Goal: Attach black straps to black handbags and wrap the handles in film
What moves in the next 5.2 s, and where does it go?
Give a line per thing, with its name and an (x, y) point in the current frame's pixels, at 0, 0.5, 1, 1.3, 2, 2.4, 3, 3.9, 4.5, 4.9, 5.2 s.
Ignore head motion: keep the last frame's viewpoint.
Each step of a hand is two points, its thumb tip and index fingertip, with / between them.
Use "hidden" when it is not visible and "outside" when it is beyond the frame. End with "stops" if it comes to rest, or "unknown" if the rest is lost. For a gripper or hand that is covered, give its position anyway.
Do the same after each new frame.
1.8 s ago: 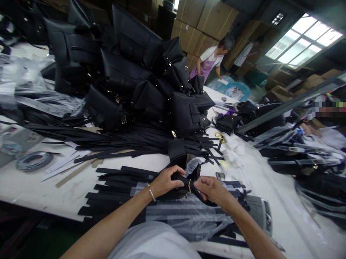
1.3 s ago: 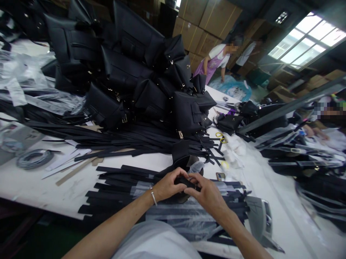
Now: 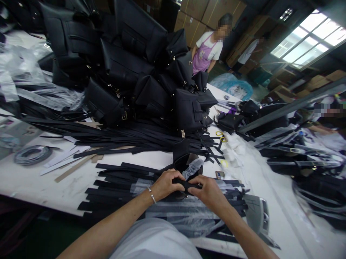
black handbag with film-wrapped handle: (186, 180) (185, 178) (185, 177) (185, 177) (185, 176) (184, 178) (182, 179) (183, 178) (178, 180) (180, 181) (181, 181)
left hand: (185, 188)/(186, 182) (184, 186)/(186, 180) (184, 187)/(186, 180) (185, 187)/(186, 180) (186, 189)/(186, 184) (187, 195)/(185, 187) (185, 190)/(183, 183) (177, 175)/(170, 181) (149, 173)/(144, 180) (173, 189)/(173, 185) (174, 191)/(174, 188)
right hand: (191, 188)/(188, 185) (190, 186)/(190, 183) (190, 185)/(189, 185) (188, 182)/(186, 184) (188, 187)/(187, 192) (189, 192)/(187, 191) (188, 182)/(187, 181) (177, 183)/(178, 182) (184, 188)/(182, 181) (183, 193)/(181, 184) (182, 187)/(184, 199)

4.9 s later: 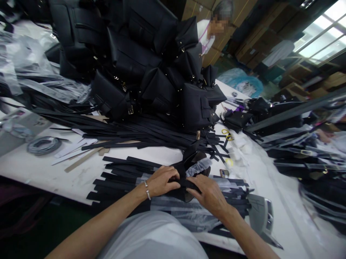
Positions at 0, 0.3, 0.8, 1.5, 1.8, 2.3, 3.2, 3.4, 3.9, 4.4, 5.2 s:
left hand: (179, 185)/(179, 182) (180, 187)/(179, 184) (177, 185)/(176, 186) (178, 183)/(179, 187) (176, 185)/(177, 184) (176, 190)/(177, 185) (181, 183)/(191, 169) (182, 180)/(183, 175) (194, 174)/(190, 177) (191, 166)/(186, 166) (187, 149)/(185, 152)
right hand: (189, 190)/(187, 181) (189, 184)/(190, 196) (185, 187)/(186, 188) (182, 188)/(183, 190) (182, 191)/(184, 193) (182, 192)/(184, 192) (197, 171)/(185, 172) (199, 173)/(192, 162) (204, 165)/(192, 159) (221, 158)/(209, 146) (219, 154)/(209, 141)

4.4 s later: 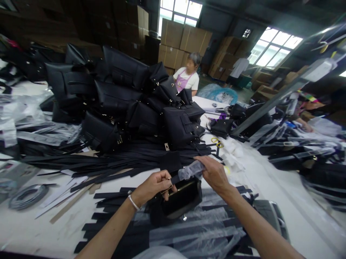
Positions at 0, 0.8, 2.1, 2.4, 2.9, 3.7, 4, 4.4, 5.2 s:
black handbag with film-wrapped handle: (176, 200) (174, 192) (174, 189) (174, 190) (173, 191) (172, 190) (173, 190) (175, 186) (187, 179)
left hand: (173, 182)/(171, 183) (171, 166)/(170, 170) (168, 179)/(168, 174) (171, 183)/(172, 167) (169, 176)/(173, 168) (166, 178)/(170, 172) (160, 180)/(164, 174) (161, 172)/(166, 179) (189, 170)/(191, 172)
right hand: (204, 168)/(192, 159) (203, 164)/(192, 154) (178, 178)/(177, 182) (172, 180)/(172, 183) (179, 175)/(177, 174) (170, 179)/(169, 184) (159, 185)/(162, 195) (193, 188)/(193, 184) (185, 184)/(185, 180)

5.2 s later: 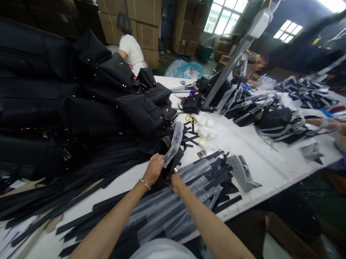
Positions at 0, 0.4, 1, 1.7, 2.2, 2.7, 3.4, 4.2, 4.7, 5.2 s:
left hand: (162, 160)/(166, 160) (155, 162)/(154, 157) (148, 185)/(145, 177) (147, 200)/(147, 192) (149, 198)/(150, 190) (148, 187)/(144, 177) (165, 191)/(160, 185) (159, 228)/(156, 192) unknown
right hand: (166, 172)/(165, 167) (174, 170)/(172, 170) (198, 178)/(196, 175) (211, 149)/(207, 143) (210, 144)/(211, 147) unknown

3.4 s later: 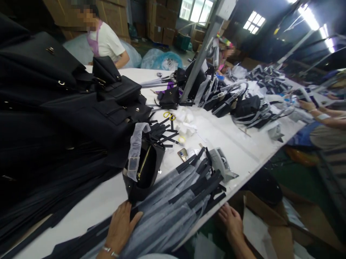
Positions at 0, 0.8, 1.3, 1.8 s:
bunch of black straps in film sleeves: (159, 212) (147, 228) (147, 226) (147, 223)
left hand: (140, 210)/(134, 202) outside/(128, 214) unknown
right hand: (225, 202)/(225, 205) (156, 253)/(141, 213) unknown

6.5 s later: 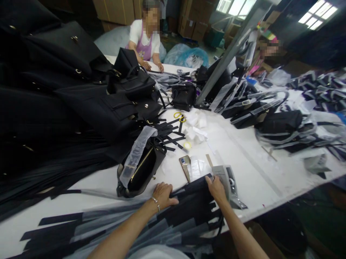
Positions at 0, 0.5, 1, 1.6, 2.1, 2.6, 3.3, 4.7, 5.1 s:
black handbag with film-wrapped handle: (141, 170) (141, 170) (141, 170) (141, 170) (141, 170) (141, 170) (141, 170) (132, 174) (133, 174)
bunch of black straps in film sleeves: (149, 224) (160, 229) (130, 228) stops
smartphone: (185, 166) (185, 166) (181, 146) (180, 146) (180, 146) (180, 146) (180, 146) hidden hidden
stack of small plastic sleeves: (200, 168) (200, 168) (194, 147) (194, 156) stops
small clear plastic sleeve: hidden hidden hidden (205, 153) (179, 168) outside outside (54, 248) (62, 242)
left hand: (178, 202)/(172, 193) (191, 185)/(187, 185) (192, 162)/(191, 160) (181, 188)/(185, 178) outside unknown
right hand: (208, 177)/(213, 176) (208, 180)/(212, 184) (197, 156)/(200, 155) (204, 155)/(205, 159) (186, 172)/(186, 168) outside (78, 238)/(86, 238) (82, 214)/(95, 212) (83, 215)/(96, 214)

